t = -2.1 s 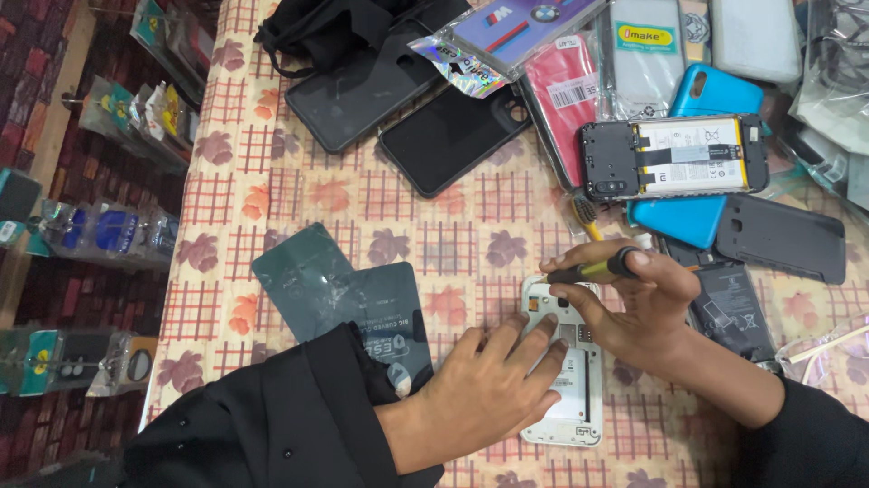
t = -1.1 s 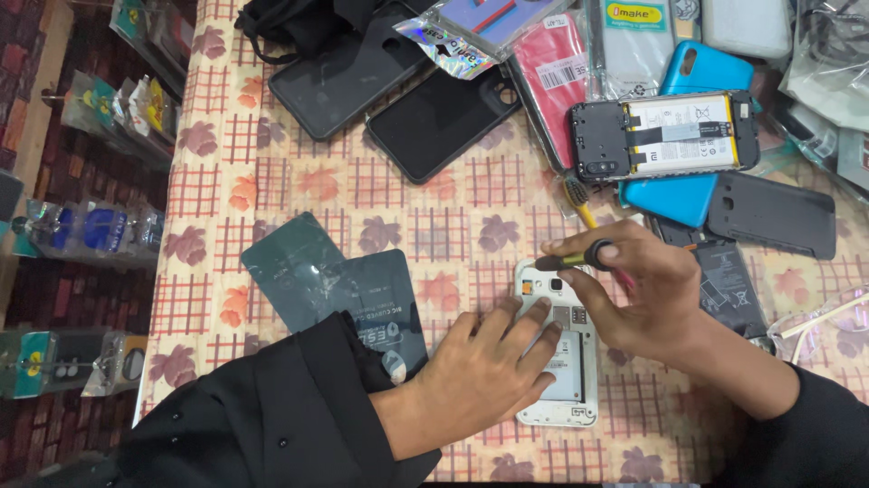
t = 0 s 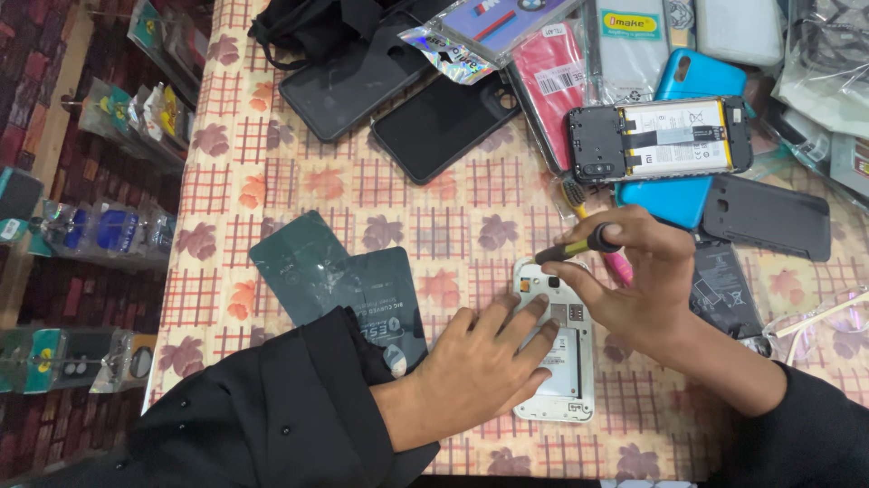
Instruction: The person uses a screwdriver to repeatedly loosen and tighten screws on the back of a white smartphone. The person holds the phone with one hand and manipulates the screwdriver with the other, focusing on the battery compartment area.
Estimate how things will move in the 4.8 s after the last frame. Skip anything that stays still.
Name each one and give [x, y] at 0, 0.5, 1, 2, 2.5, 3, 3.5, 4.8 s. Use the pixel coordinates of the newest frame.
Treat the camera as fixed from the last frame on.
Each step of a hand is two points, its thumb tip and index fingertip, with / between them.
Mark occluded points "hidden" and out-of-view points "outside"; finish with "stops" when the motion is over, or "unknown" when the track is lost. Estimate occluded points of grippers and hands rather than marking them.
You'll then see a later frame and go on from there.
yellow-green and black screwdriver: [576, 248] [573, 243] [552, 261] [563, 253] [560, 252] [578, 261] [822, 325] [611, 370]
white smartphone with back cover removed: [553, 340] [555, 342] [557, 343] [556, 342] [554, 340] [554, 341] [551, 338] [542, 299]
left hand: [540, 381]/[547, 325] [542, 378]/[550, 324] [544, 380]/[553, 328] [541, 377]/[550, 325] [541, 376]/[547, 326] [540, 375]/[547, 325] [542, 431]/[533, 311] [544, 388]/[530, 277]
right hand: [545, 265]/[615, 229] [555, 268]/[602, 239] [546, 276]/[575, 250] [556, 273]/[585, 244] [543, 270]/[587, 242] [563, 271]/[609, 255] [725, 311]/outside [596, 389]/[637, 358]

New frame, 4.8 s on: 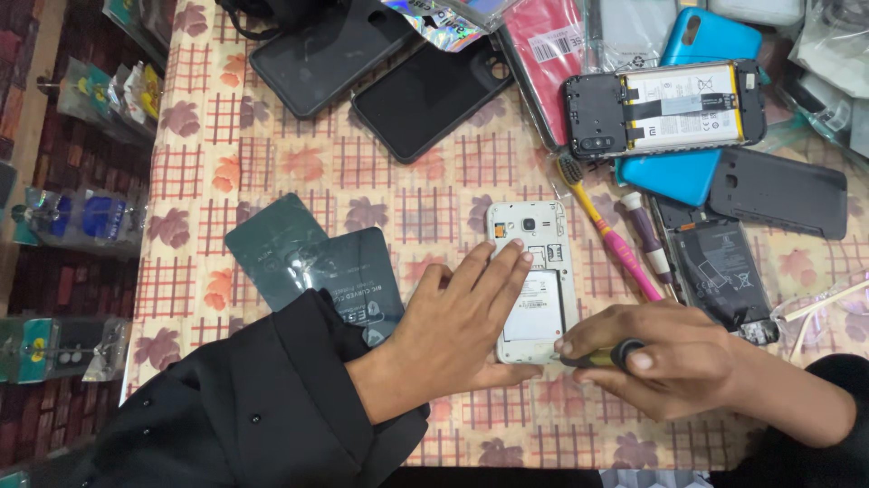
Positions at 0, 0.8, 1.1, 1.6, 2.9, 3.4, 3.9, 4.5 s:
yellow-green and black screwdriver: [600, 358] [601, 359] [607, 367] [607, 376] [595, 385] [606, 367] [594, 367] [602, 381]
left hand: [534, 374]/[518, 259] [535, 375]/[518, 258] [538, 373]/[518, 259] [533, 377]/[515, 262] [532, 379]/[515, 268] [535, 380]/[517, 270] [528, 379]/[528, 320] [529, 377]/[516, 347]
right hand: [586, 376]/[626, 346] [587, 368]/[626, 350] [595, 372]/[631, 365] [603, 373]/[630, 382] [600, 402]/[607, 401] [587, 381]/[631, 360] [585, 401]/[631, 375] [596, 402]/[639, 393]

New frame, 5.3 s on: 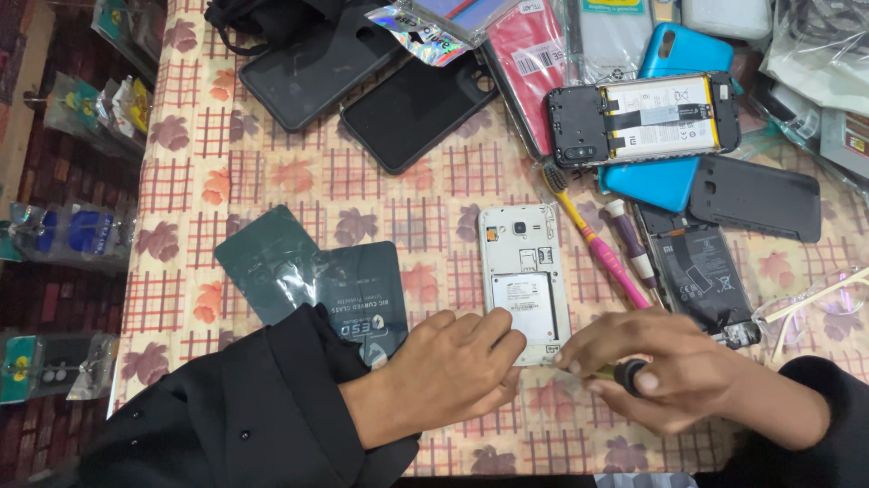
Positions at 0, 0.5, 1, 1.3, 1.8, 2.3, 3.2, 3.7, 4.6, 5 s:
yellow-green and black screwdriver: [603, 370] [599, 379] [597, 386] [621, 385] [635, 377] [622, 366] [611, 367] [600, 373] [598, 366] [587, 371]
right hand: [580, 381]/[624, 368] [575, 390]/[625, 382] [567, 388]/[623, 389] [653, 388]/[587, 381] [602, 382]/[670, 370] [595, 372]/[658, 365] [590, 368]/[645, 369] [593, 384]/[624, 397] [615, 367]/[628, 370] [583, 389]/[615, 380]

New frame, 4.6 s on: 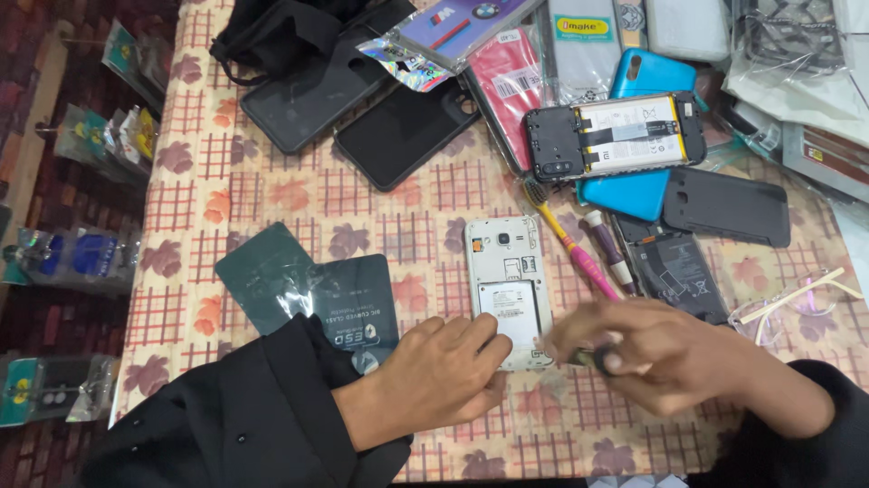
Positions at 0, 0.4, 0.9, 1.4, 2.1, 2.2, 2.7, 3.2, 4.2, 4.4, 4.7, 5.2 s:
yellow-green and black screwdriver: [582, 357] [572, 361] [586, 338] [591, 342] [587, 351] [591, 343] [600, 356] [589, 364] [593, 365] [575, 373] [542, 376] [548, 373]
right hand: [601, 360]/[607, 355] [571, 382]/[595, 364] [596, 361]/[613, 333] [577, 362]/[599, 331] [580, 358]/[604, 346] [584, 353]/[613, 333] [574, 375]/[614, 346] [565, 393]/[560, 359] [564, 390]/[559, 353] [560, 373]/[600, 368] [541, 401]/[558, 387] [555, 384]/[570, 375]

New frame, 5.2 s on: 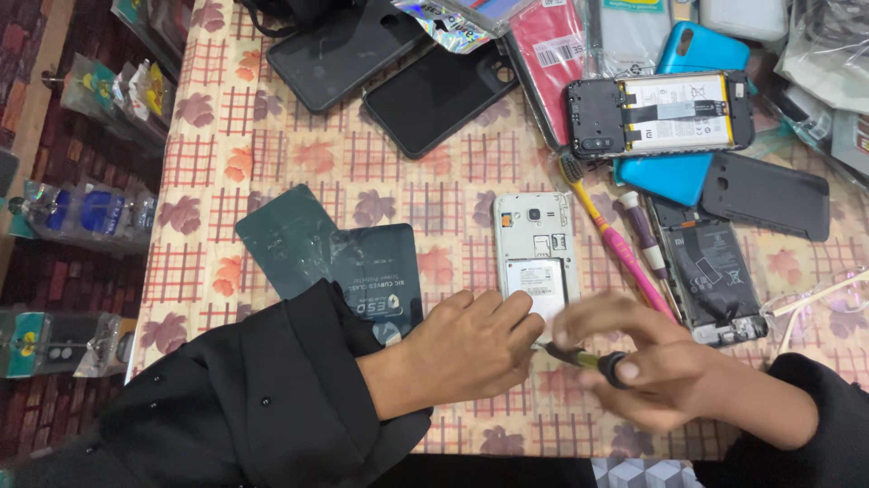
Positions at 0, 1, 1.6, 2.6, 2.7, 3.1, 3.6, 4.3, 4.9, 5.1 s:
yellow-green and black screwdriver: [585, 359] [583, 370] [590, 363] [597, 353] [588, 355] [596, 356] [607, 349] [698, 344] [603, 279] [613, 279]
left hand: [524, 356]/[515, 337] [523, 358]/[513, 334] [522, 357]/[511, 335] [524, 352]/[513, 337] [522, 357]/[515, 331] [522, 356]/[511, 337] [525, 359]/[515, 331] [524, 354]/[534, 327] [548, 385]/[523, 350] [530, 357]/[533, 322]
right hand: [586, 371]/[616, 363] [586, 400]/[607, 397] [568, 375]/[619, 366] [585, 371]/[633, 348] [569, 390]/[633, 355] [569, 368]/[626, 354] [565, 369]/[590, 340] [628, 333]/[640, 308] [591, 303]/[643, 260] [599, 303]/[655, 261]

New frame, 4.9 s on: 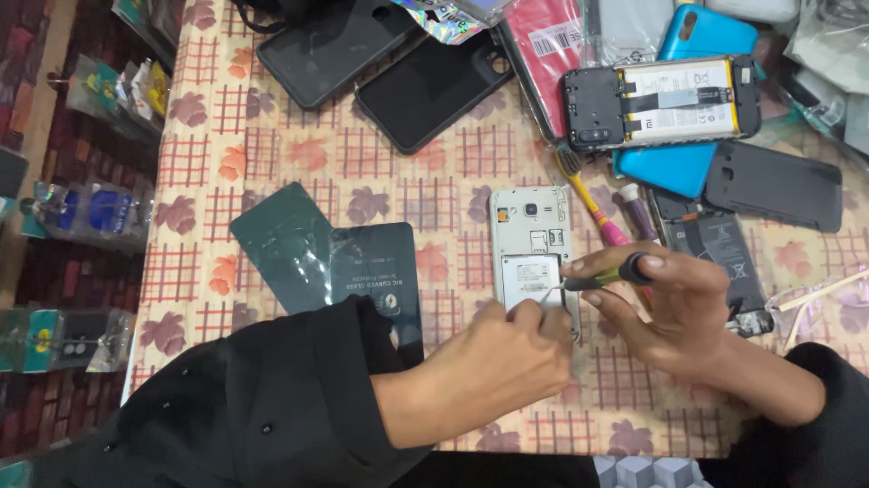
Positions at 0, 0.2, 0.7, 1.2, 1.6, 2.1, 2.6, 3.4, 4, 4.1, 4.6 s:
yellow-green and black screwdriver: [606, 277] [616, 276] [610, 279] [613, 275] [613, 274] [611, 276] [613, 279] [618, 269] [598, 345] [597, 343] [554, 343]
left hand: [550, 383]/[525, 348] [531, 355]/[535, 319] [530, 348]/[545, 310] [538, 368]/[562, 323] [561, 361]/[563, 330] [562, 367]/[558, 350] [548, 371]/[538, 335] [510, 302]/[524, 228] [509, 332]/[527, 227] stops
right hand: [594, 300]/[646, 258] [602, 300]/[659, 258] [599, 295]/[656, 260] [597, 291]/[657, 259] [595, 290]/[657, 260] [595, 290]/[645, 261] [596, 292]/[650, 272] [602, 288]/[666, 250] [661, 338]/[566, 341] [657, 331]/[560, 338] [545, 358]/[551, 348]

